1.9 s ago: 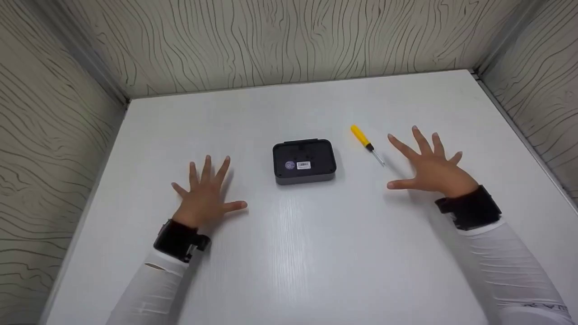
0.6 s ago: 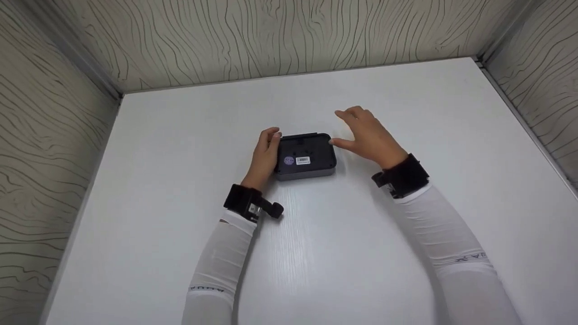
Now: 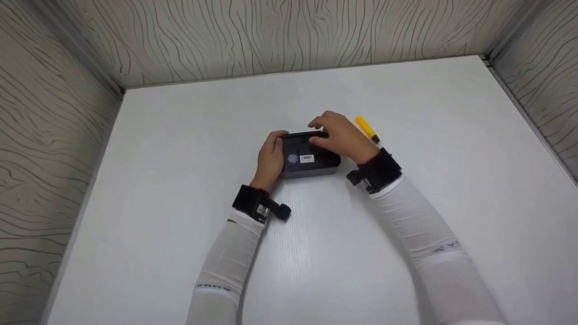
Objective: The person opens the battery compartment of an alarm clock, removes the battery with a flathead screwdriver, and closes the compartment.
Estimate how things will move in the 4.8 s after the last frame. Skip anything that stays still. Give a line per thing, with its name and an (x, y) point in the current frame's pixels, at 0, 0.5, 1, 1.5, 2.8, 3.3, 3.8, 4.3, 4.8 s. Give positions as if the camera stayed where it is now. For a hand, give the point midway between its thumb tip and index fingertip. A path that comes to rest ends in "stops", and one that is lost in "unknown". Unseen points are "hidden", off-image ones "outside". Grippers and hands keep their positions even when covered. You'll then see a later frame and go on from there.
right hand: (317, 142) (311, 151) stops

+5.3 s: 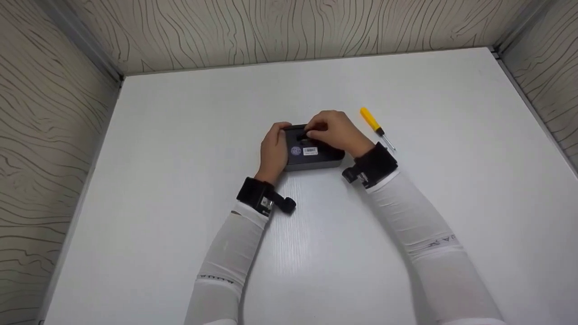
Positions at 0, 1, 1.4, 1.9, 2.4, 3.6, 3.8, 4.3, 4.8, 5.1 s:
small black battery cover: (306, 135) (307, 133) (319, 124) (343, 111) (369, 95) (384, 96) stops
right hand: (314, 139) (317, 137) (327, 127) (352, 115) (379, 99) (396, 99) stops

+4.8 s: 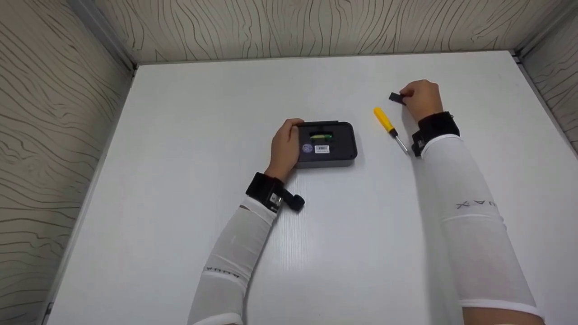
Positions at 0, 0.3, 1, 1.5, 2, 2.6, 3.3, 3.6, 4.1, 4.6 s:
right hand: (409, 103) (407, 102) (407, 103) (407, 104) (409, 103) (409, 103) (385, 103) (378, 113) (384, 124) (385, 118)

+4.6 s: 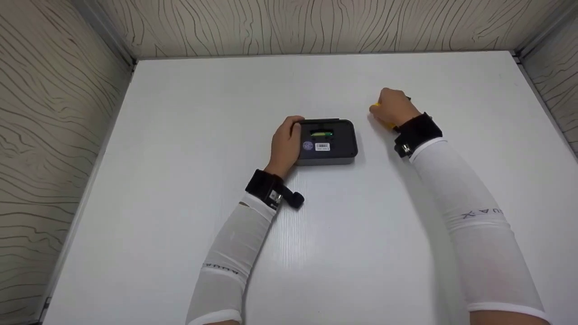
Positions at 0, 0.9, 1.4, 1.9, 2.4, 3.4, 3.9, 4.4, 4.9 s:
yellow-handled screwdriver: (392, 125) (400, 120) (399, 116) (385, 114) (371, 108) (344, 114) (339, 117) hidden hidden
right hand: (385, 116) (392, 110) (387, 100) (390, 84) (388, 85) (367, 98) (358, 103) (344, 109) (317, 125)

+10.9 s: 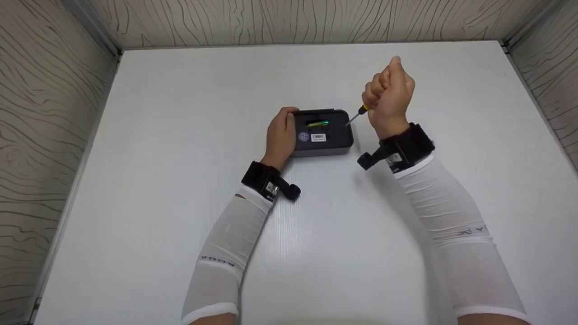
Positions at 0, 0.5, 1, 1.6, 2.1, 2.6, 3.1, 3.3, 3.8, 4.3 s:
yellow-handled screwdriver: (364, 108) (387, 110) (405, 110) (421, 112) (429, 113) hidden hidden hidden (440, 86) (435, 85)
right hand: (400, 84) (419, 85) (435, 87) (446, 89) (449, 86) (446, 87) (447, 84) (447, 82) (438, 85) (435, 86)

